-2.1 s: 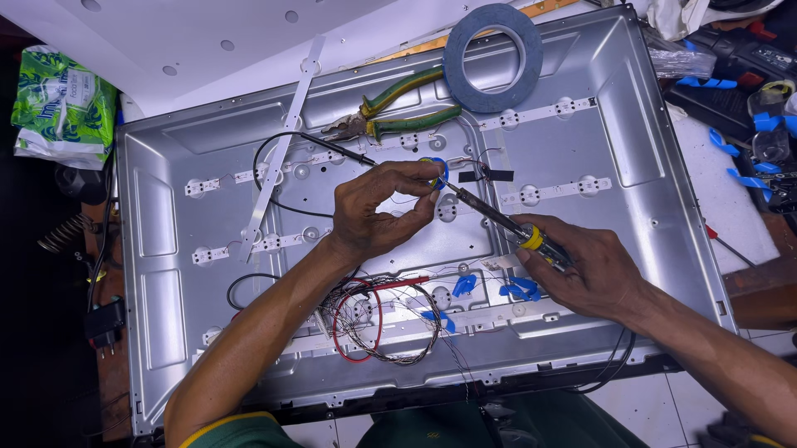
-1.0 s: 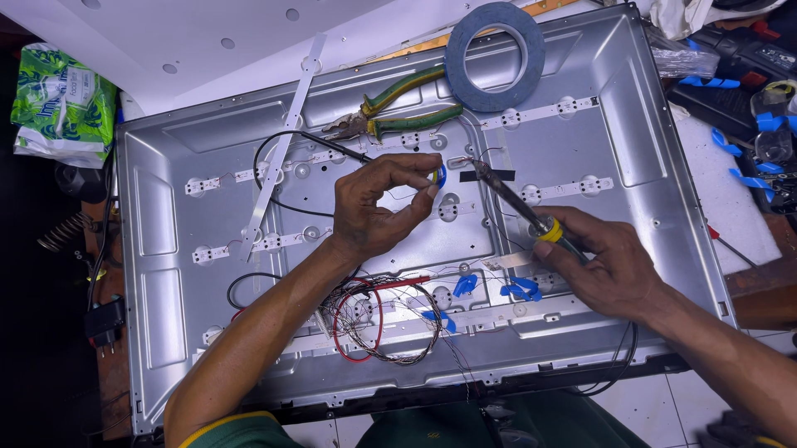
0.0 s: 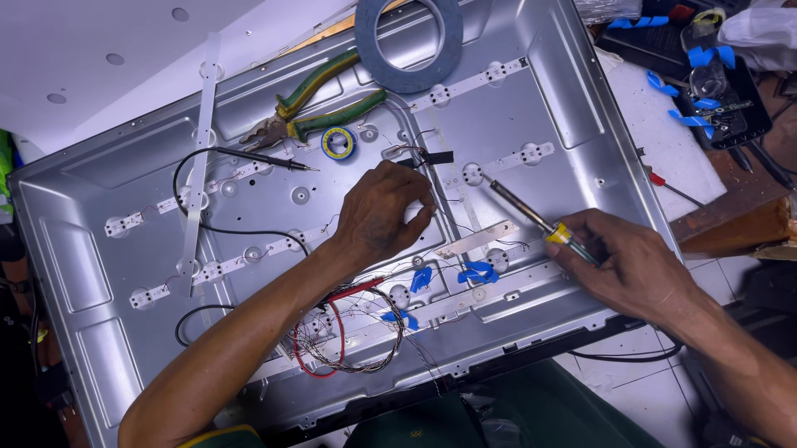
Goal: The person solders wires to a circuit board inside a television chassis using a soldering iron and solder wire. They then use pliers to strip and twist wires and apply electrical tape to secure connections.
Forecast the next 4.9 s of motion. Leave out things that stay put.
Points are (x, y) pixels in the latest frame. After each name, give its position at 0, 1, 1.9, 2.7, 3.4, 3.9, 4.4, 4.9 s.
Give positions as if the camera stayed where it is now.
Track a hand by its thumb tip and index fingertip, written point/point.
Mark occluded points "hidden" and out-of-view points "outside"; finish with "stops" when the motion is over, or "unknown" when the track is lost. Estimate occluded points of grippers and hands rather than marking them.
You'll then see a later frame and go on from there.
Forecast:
soldering iron with yellow collar: (558, 234) (552, 243) (528, 231) (524, 231) (522, 234) (557, 215) (587, 154) (569, 143)
left hand: (424, 207)/(428, 207) (445, 196)/(445, 193) (440, 197)/(437, 197) (440, 197)/(436, 200) (441, 196)/(437, 199) (435, 197)/(435, 200) (432, 195)/(430, 196) (403, 203)/(401, 201)
right hand: (556, 257)/(560, 231) (552, 268)/(561, 235) (528, 252)/(538, 226) (526, 253)/(530, 224) (520, 254)/(527, 224) (561, 243)/(568, 211) (571, 169)/(612, 143) (535, 187)/(549, 158)

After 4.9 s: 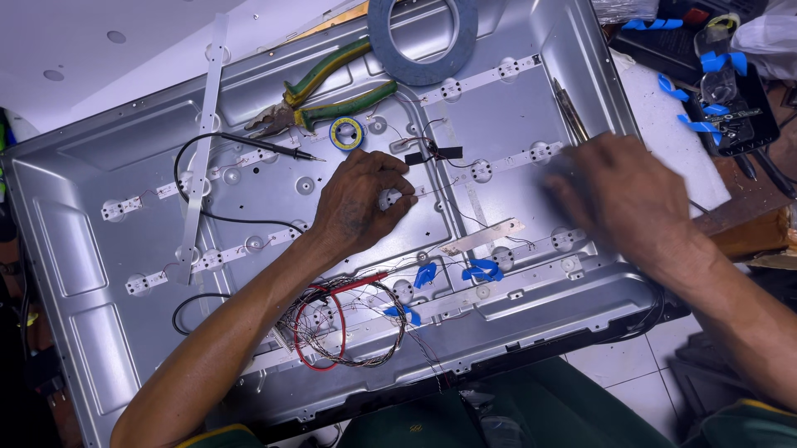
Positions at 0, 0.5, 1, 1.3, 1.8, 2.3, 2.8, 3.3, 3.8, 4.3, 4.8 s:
soldering iron with yellow collar: (583, 142) (588, 157) stops
flat metal cutter blade: (482, 236) (467, 244) (487, 210) (443, 211) (433, 211) (432, 208) (430, 206) (521, 212) (596, 173) (525, 207) (488, 200)
left hand: (412, 197)/(409, 195) (407, 202)/(412, 195) (413, 197)/(413, 197) (411, 203)/(410, 202) (415, 207)/(413, 203) (421, 209)/(418, 207) (425, 221)/(422, 216) (382, 199)/(379, 175) (443, 184)/(440, 178) (457, 186)/(456, 169) (457, 181)/(456, 177)
right hand: (548, 185)/(562, 156) (482, 245)/(477, 233) (494, 212)/(479, 204) (455, 210)/(439, 205) (439, 209)/(424, 200) (439, 209)/(429, 201) (438, 203)/(429, 198) (497, 237)/(494, 195) (588, 191)/(610, 159) (516, 218)/(509, 191) (480, 203)/(461, 172)

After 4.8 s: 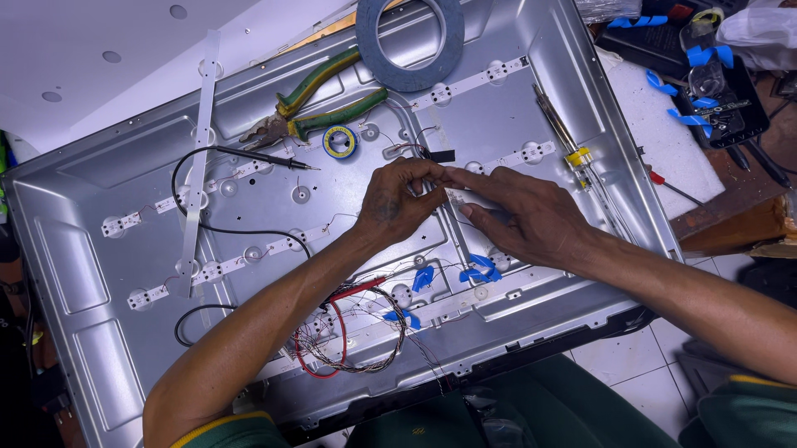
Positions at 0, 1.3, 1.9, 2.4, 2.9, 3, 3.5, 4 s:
flat metal cutter blade: (479, 203) (478, 184) (482, 185) (476, 184) (481, 169) (478, 173) (482, 185) (459, 189)
right hand: (471, 206)/(452, 176) (462, 188)/(450, 165) (465, 190)/(458, 170) (460, 185)/(455, 167) (462, 190)/(457, 145) (461, 195)/(459, 155) (496, 171)/(468, 157) (479, 166)/(455, 170)

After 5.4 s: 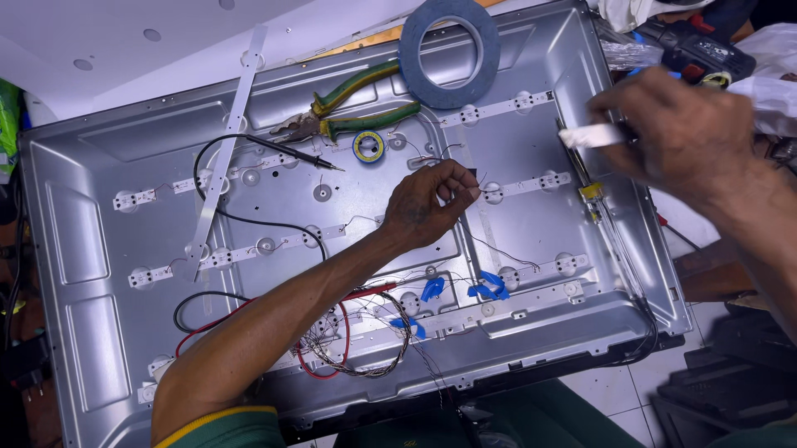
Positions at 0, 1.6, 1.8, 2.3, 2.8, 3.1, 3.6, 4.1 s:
flat metal cutter blade: (594, 136) hidden (586, 135) (515, 189) (515, 189) (514, 189) (506, 191) (505, 192)
right hand: (585, 136)/(592, 102) (683, 73)/(709, 72) (586, 156)/(579, 123) (496, 194)/(481, 174) (494, 191)/(478, 174) (492, 191)/(476, 174) (487, 196)/(481, 178) (487, 199)/(486, 175)

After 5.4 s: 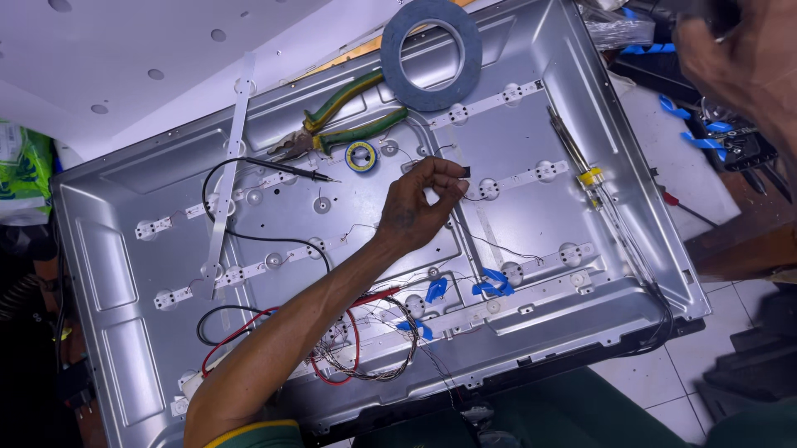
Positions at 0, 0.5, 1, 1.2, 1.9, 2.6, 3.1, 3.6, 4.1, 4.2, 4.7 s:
soldering iron with yellow collar: (590, 177) (590, 177) (590, 177) (587, 183) (606, 178) (555, 226) stops
blue and yellow solder spool: (361, 157) (361, 157) (360, 153) (374, 162) (362, 175) (414, 183) (419, 181) (419, 183) stops
left hand: (464, 186)/(464, 179) (462, 191)/(449, 167) (367, 180)/(365, 151) (375, 179)/(371, 146) (369, 186)/(372, 167) (439, 164)/(433, 173) (440, 162)/(433, 170) (440, 164)/(431, 172) stops
right hand: (705, 30)/(689, 41) (654, 134)/(672, 102) (582, 209)/(598, 178) (579, 202)/(597, 174) (600, 196)/(620, 181) (561, 253)/(563, 224) stops

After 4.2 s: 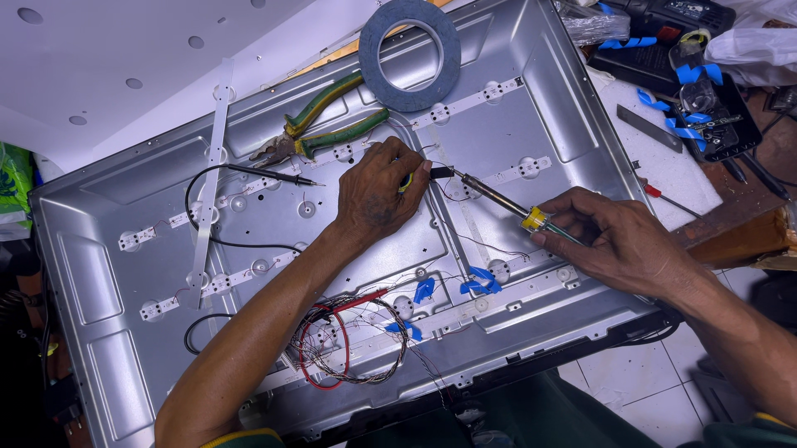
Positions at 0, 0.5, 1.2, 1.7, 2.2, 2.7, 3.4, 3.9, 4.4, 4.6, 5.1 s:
soldering iron with yellow collar: (534, 220) (536, 218) (584, 219) (611, 224) (604, 230) (596, 234) (527, 277) (502, 261) (495, 253) stops
blue and yellow solder spool: (406, 182) (406, 184) hidden hidden hidden hidden (362, 197) stops
left hand: (425, 162)/(417, 170) (426, 164)/(416, 175) (416, 161)/(435, 150) (405, 168)/(429, 156) (428, 185)/(451, 185) (430, 211)/(450, 219) (424, 207)/(443, 206) (430, 203)/(443, 198) stops
right hand: (539, 245)/(540, 218) (540, 246)/(543, 216) (588, 250)/(598, 212) (609, 252)/(625, 217) (604, 259)/(617, 224) (598, 266)/(606, 229) (535, 310)/(533, 272) (511, 285)/(509, 260) (503, 273)/(504, 254) stops

